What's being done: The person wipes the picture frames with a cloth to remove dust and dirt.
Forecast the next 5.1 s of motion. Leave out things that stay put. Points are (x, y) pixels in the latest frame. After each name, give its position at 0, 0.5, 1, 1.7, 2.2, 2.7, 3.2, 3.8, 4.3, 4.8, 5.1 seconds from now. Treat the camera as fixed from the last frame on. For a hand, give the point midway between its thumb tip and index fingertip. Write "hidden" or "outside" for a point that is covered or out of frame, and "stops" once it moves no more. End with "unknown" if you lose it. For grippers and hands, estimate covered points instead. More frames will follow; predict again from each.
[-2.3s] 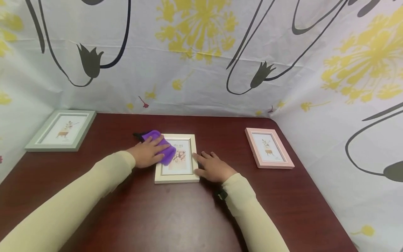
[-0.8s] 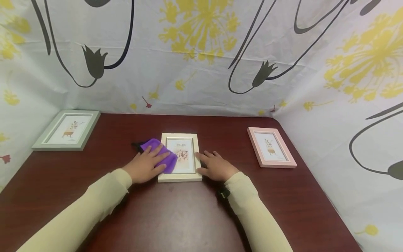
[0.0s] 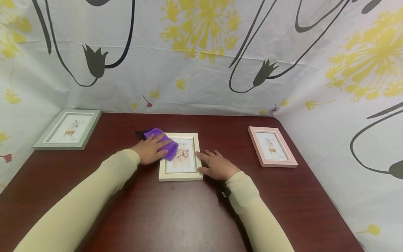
purple cloth with black trim: (161, 143) (161, 148) (158, 175) (179, 202) (182, 201) stops
cream picture frame: (181, 156) (180, 156) (181, 156) (180, 155) (181, 154) (184, 152) (184, 152) (190, 149) (211, 143) (228, 142) (231, 141)
left hand: (172, 146) (172, 153) (175, 182) (184, 210) (190, 209) (186, 211) (188, 211) (188, 209) stops
right hand: (200, 161) (201, 161) (201, 161) (200, 161) (201, 159) (203, 157) (201, 157) (210, 152) (230, 146) (247, 146) (250, 146)

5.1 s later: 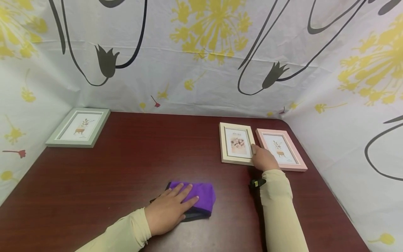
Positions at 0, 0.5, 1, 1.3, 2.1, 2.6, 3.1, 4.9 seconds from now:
purple cloth with black trim: (190, 201) (190, 201) (190, 201) (190, 201) (190, 201) (190, 201) (183, 190) (191, 203)
cream picture frame: (239, 143) (244, 143) (247, 145) stops
right hand: (258, 148) (263, 149) (268, 151) (270, 151) (210, 161) (210, 163) (196, 174) (212, 164)

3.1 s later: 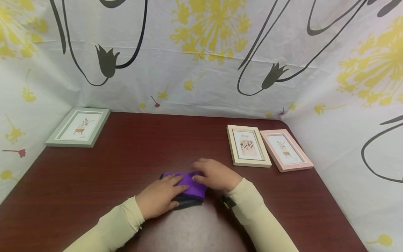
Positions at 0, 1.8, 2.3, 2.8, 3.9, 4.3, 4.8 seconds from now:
purple cloth with black trim: (183, 190) (190, 204) stops
pale green picture frame: (81, 127) hidden hidden (107, 132) (169, 140) (179, 146) (186, 154)
right hand: (196, 174) (212, 164) (231, 152) (235, 153) stops

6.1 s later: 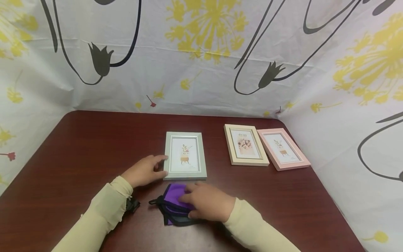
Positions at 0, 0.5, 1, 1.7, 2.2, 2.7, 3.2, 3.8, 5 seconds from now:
purple cloth with black trim: (184, 204) (179, 204) (193, 169) (191, 169) (190, 144) (191, 170) (192, 151) (191, 161) (195, 144)
right hand: (187, 209) (188, 206) (207, 172) (200, 171) (198, 146) (201, 172) (199, 155) (199, 164) (203, 145)

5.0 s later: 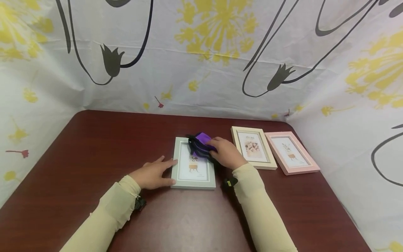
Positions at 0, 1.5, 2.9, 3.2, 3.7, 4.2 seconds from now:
purple cloth with black trim: (202, 146) (198, 143) (191, 145) (190, 146) (191, 174) (188, 188)
right hand: (210, 147) (209, 148) (193, 150) (200, 150) (205, 172) (189, 195)

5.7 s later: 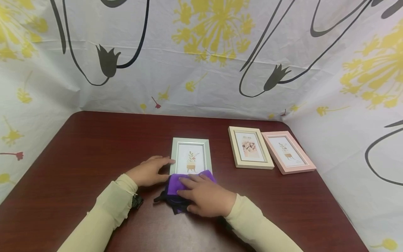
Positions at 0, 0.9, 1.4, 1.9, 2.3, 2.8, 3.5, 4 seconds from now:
purple cloth with black trim: (187, 191) (186, 192) (182, 210) (190, 215) (190, 215) (190, 215) (191, 216) (181, 169)
left hand: (176, 169) (176, 169) (177, 169) (177, 170) (176, 170) (189, 176) (206, 223) (190, 181)
right hand: (187, 200) (188, 196) (191, 210) (207, 166) (212, 165) stops

